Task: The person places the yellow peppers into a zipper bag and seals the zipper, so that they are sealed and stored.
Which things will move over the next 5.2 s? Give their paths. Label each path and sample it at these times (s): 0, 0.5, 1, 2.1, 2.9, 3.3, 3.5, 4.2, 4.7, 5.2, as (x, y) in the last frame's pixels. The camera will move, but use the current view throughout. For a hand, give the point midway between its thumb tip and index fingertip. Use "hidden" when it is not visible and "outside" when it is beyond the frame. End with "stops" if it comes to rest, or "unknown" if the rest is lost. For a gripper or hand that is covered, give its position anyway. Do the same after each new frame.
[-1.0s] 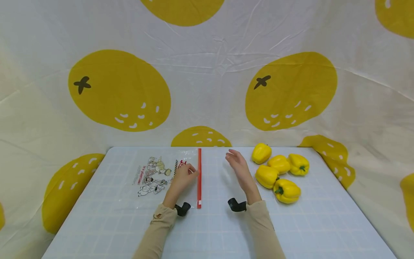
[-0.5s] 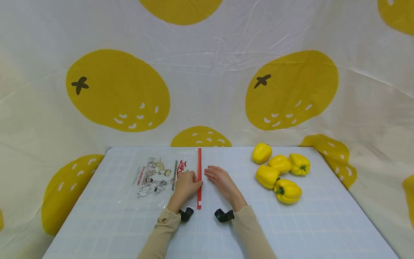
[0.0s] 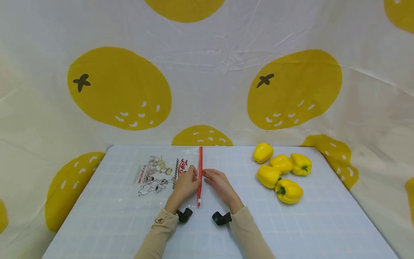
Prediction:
yellow bell pepper: (268, 176) (268, 176) (268, 176) (268, 176) (267, 175) (263, 175) (260, 173) (246, 170) (244, 167) (236, 150)
left hand: (197, 179) (199, 178) (200, 192) (198, 184) stops
right hand: (204, 173) (200, 176) (199, 179) (242, 155) (267, 173) (262, 175) (258, 174) (246, 171) (245, 165) (240, 148)

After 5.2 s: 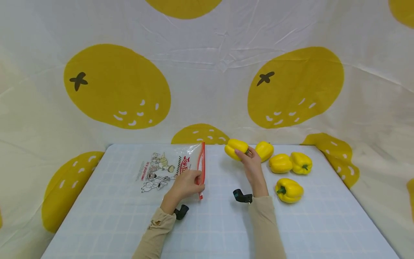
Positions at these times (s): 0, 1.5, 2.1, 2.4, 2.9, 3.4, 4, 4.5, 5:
yellow bell pepper: (237, 150) (202, 162) (197, 158) stops
yellow bell pepper: (265, 151) (265, 151) (265, 151) (265, 151) (265, 151) (265, 151) (261, 151) (256, 154) (244, 143)
right hand: (240, 148) (205, 163) (204, 161) (203, 159) (204, 157) (242, 142) (262, 147) (255, 149) (248, 140)

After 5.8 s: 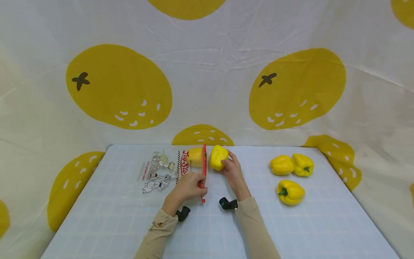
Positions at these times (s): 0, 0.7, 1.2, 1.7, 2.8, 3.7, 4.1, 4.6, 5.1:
yellow bell pepper: (219, 158) (212, 159) (210, 160) (206, 160) (198, 158) (190, 158) (190, 158) (193, 158) (195, 158)
right hand: (224, 155) (218, 157) (215, 158) (211, 158) (208, 162) (204, 165) (204, 162) (205, 161) (217, 160)

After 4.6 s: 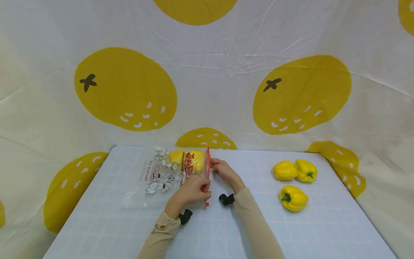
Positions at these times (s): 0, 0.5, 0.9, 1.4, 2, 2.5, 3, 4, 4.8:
yellow bell pepper: (294, 198) (294, 198) (294, 198) (294, 198) (294, 198) (284, 195) (265, 179) (231, 173) (231, 174)
right hand: (208, 165) (220, 164) (264, 172) (298, 197) (292, 197) (284, 193) (264, 178) (231, 170) (230, 168)

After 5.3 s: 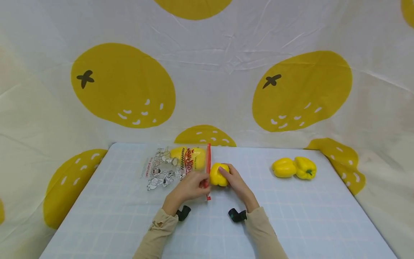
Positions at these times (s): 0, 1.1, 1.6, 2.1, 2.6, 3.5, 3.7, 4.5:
yellow bell pepper: (219, 174) (215, 177) (209, 177) (208, 175) (206, 174) (204, 173) (203, 172) (198, 171)
right hand: (218, 169) (214, 175) (208, 178) (211, 177) (210, 176) (211, 178) (211, 178) (206, 178)

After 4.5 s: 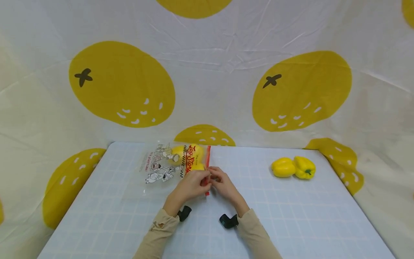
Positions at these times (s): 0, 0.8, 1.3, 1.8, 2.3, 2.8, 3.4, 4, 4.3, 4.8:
yellow bell pepper: (283, 168) (283, 168) (283, 168) (282, 167) (273, 169) (269, 170) (259, 163) (228, 162) (220, 169) (215, 173)
right hand: (205, 176) (224, 167) (282, 156) (284, 162) (275, 163) (268, 165) (260, 158) (228, 158) (217, 165) (214, 166)

